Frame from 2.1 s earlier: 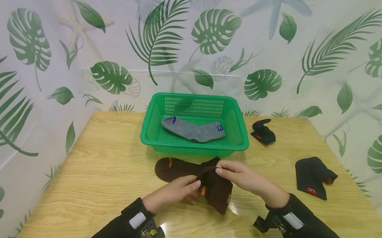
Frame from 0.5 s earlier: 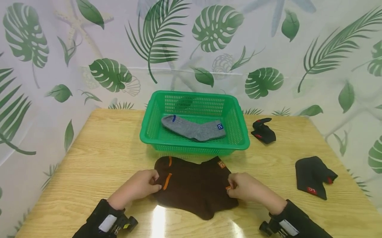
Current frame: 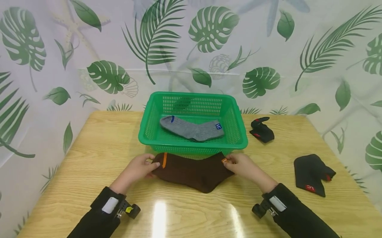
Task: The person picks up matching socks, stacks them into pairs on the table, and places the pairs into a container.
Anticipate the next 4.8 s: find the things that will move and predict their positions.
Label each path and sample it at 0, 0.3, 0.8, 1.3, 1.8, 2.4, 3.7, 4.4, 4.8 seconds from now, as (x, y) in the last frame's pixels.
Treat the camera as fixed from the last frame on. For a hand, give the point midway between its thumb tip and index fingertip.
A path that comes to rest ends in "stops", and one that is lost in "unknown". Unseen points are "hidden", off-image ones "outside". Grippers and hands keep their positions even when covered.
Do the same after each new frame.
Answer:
left hand: (167, 159) (169, 158) (170, 157) (195, 179) (193, 185) (197, 178) (192, 165) (181, 170) (174, 156)
right hand: (227, 160) (228, 160) (227, 159) (212, 179) (215, 188) (215, 182) (211, 169) (216, 170) (223, 160)

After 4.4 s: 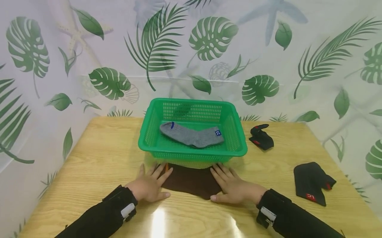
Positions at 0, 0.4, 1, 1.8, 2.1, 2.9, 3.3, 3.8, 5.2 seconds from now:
brown sock with orange marks: (192, 180) (192, 180) (194, 181) (196, 182) (200, 160) (194, 130) (193, 135) (192, 135) (190, 136)
left hand: (180, 176) (173, 162) (169, 167) (171, 162) (170, 140) (174, 113) (176, 120) (188, 137) (185, 133)
right hand: (215, 177) (222, 166) (228, 173) (232, 163) (236, 146) (220, 123) (220, 129) (205, 135) (205, 137)

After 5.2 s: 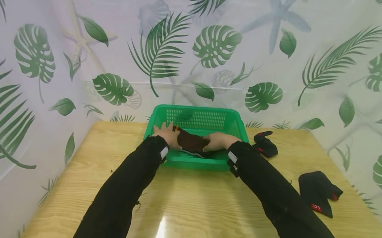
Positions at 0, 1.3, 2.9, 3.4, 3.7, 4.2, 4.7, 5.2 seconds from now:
navy sock with red marks: (266, 145) (266, 145) (265, 145) (260, 160) (253, 179) (208, 189) (195, 187) (197, 187)
left hand: (188, 139) (188, 138) (188, 161) (199, 172) (199, 181) (203, 183) (191, 181) (180, 180)
right hand: (207, 143) (212, 139) (260, 132) (259, 152) (256, 170) (215, 184) (209, 192) (226, 184)

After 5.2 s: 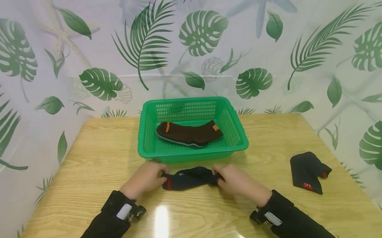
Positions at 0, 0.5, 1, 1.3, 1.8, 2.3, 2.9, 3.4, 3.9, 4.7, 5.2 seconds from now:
navy sock with red marks: (307, 169) (307, 169) (307, 169) (307, 169) (307, 169) (307, 169) (307, 169) (307, 169) (307, 169) (307, 169) (291, 163)
left hand: (174, 172) (168, 165) (179, 186) (175, 186) (165, 186) (167, 172) (190, 181) (192, 196) (183, 181) (175, 187) (176, 186)
right hand: (220, 172) (225, 162) (212, 183) (215, 182) (223, 182) (225, 164) (205, 173) (204, 193) (207, 183) (252, 164) (276, 169)

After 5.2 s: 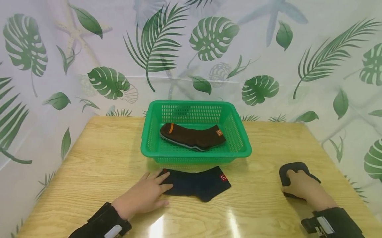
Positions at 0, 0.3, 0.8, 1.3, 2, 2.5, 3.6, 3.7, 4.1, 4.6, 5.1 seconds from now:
navy sock with red marks: (295, 172) (264, 174) (238, 182) (207, 171) (194, 191) (193, 192) (195, 183) stops
left hand: (179, 189) (180, 188) (191, 180) (196, 174) (175, 195) (172, 200) (171, 167) (171, 168) (172, 167) (171, 165) (172, 164)
right hand: (279, 177) (260, 181) (234, 170) (228, 156) (223, 190) (225, 201) (224, 163) stops

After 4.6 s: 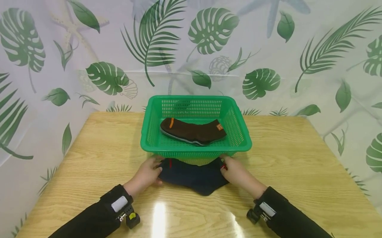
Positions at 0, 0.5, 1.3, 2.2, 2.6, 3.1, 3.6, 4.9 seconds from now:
navy sock with red marks: (195, 176) (194, 175) (194, 177) (194, 177) (194, 177) (193, 178) (193, 178) (195, 127)
left hand: (171, 160) (172, 159) (189, 175) (187, 184) (187, 182) (169, 165) (170, 163) (176, 110)
right hand: (224, 159) (225, 158) (210, 176) (212, 194) (214, 184) (228, 165) (225, 164) (222, 121)

